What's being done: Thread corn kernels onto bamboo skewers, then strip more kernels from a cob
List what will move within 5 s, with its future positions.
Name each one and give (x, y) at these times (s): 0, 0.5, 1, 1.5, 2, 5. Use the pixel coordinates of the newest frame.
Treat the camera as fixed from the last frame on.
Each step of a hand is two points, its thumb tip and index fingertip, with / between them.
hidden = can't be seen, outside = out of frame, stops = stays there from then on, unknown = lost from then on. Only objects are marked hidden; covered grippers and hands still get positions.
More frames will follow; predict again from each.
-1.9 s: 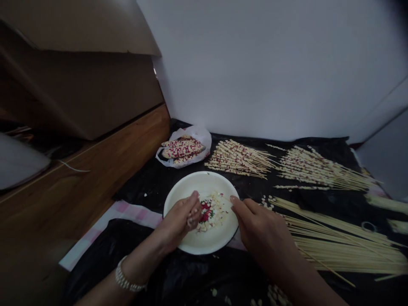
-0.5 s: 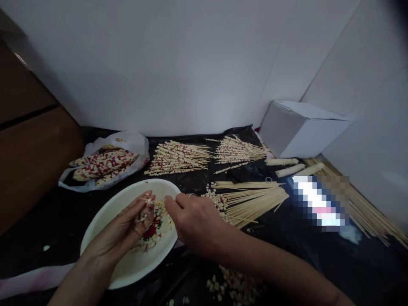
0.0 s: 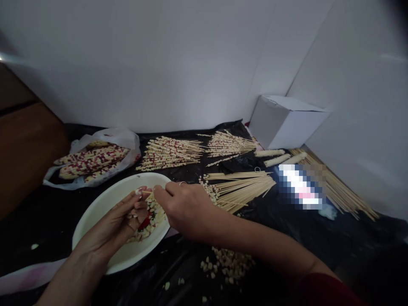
bamboo skewer with corn kernels: (152, 190) (148, 195) (138, 205) (142, 202) (143, 204) (147, 203)
handful of corn kernels: (133, 209) (130, 214) (102, 225) (108, 221) (108, 224) (111, 222)
right hand: (169, 203)/(160, 199) (163, 206)/(158, 205) (155, 213)/(144, 206) (156, 210)/(147, 202) (157, 210)/(148, 204) (162, 214)/(150, 202)

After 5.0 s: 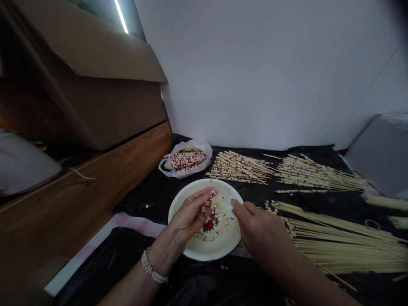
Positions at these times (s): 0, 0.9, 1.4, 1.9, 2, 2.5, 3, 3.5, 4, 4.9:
bamboo skewer with corn kernels: (229, 202) (231, 199) (230, 200) (229, 201) (229, 201) (229, 201) (228, 202) (229, 202) (228, 202) (243, 206)
left hand: (214, 194)/(213, 191) (212, 205)/(214, 190) (213, 199)/(212, 188) (213, 194)/(213, 188) (214, 196)/(213, 189) (215, 196)/(214, 190) (214, 196)/(213, 190) (213, 195)/(210, 189) (213, 196)/(211, 191) (202, 192)/(201, 185)
right hand: (242, 219)/(231, 203) (241, 215)/(232, 201) (241, 217)/(232, 202) (241, 218)/(231, 202) (241, 218)/(231, 202) (242, 218)/(231, 203) (241, 219)/(230, 203) (241, 218)/(231, 203) (242, 219)/(230, 203) (253, 214)/(254, 210)

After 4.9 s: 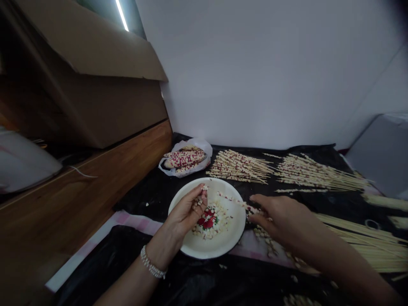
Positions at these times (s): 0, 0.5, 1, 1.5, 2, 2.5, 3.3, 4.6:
bamboo skewer with corn kernels: (244, 205) (243, 202) (238, 200) (231, 197) stops
handful of corn kernels: (199, 202) (202, 204) (205, 206) (211, 214) (209, 205) (207, 205) (205, 205) (209, 205)
left hand: (202, 191)/(201, 184) (206, 191)/(205, 186) (210, 193)/(210, 190) (221, 206)/(222, 196) (214, 201)/(215, 189) (213, 196)/(211, 189) (212, 196)/(209, 188) (214, 200)/(217, 191)
right hand: (253, 213)/(254, 209) (258, 209)/(269, 224) (245, 213)/(242, 194) (242, 208)/(236, 206) (243, 206)/(238, 205) (243, 210)/(238, 211) (244, 210)/(238, 210) (242, 211)/(237, 208)

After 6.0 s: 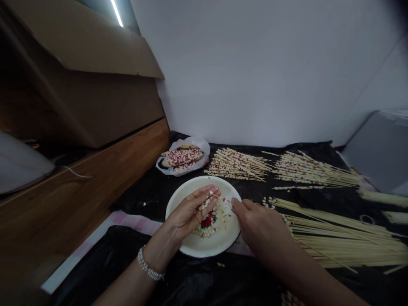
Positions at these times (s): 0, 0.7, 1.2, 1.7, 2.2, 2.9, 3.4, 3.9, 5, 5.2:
right hand: (246, 214)/(236, 212) (246, 215)/(235, 212) (242, 215)/(231, 205) (241, 216)/(231, 205) stops

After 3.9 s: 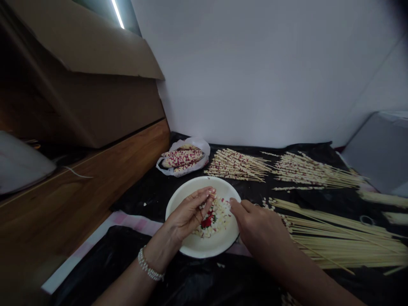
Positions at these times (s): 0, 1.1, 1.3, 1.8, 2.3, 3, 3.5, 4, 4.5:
left hand: (210, 195)/(208, 187) (209, 199)/(212, 188) (210, 198)/(213, 188) (212, 196)/(215, 190) (212, 197)/(216, 191) (207, 205)/(209, 184) (210, 197)/(211, 190) (209, 194)/(209, 189) (209, 194)/(208, 189)

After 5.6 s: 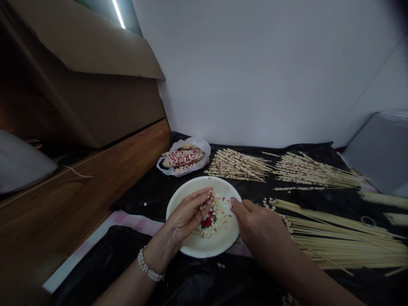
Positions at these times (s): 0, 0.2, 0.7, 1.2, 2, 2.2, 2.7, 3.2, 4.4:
left hand: (211, 196)/(210, 189) (212, 197)/(211, 191) (213, 199)/(213, 192) (211, 206)/(212, 190) (209, 195)/(208, 185) (210, 195)/(209, 183) stops
right hand: (242, 217)/(233, 208) (241, 216)/(230, 205) (240, 216)/(231, 205) (240, 213)/(234, 207) (241, 216)/(232, 207) (243, 216)/(233, 211) (242, 216)/(232, 209) (240, 216)/(230, 207) (236, 212)/(228, 199)

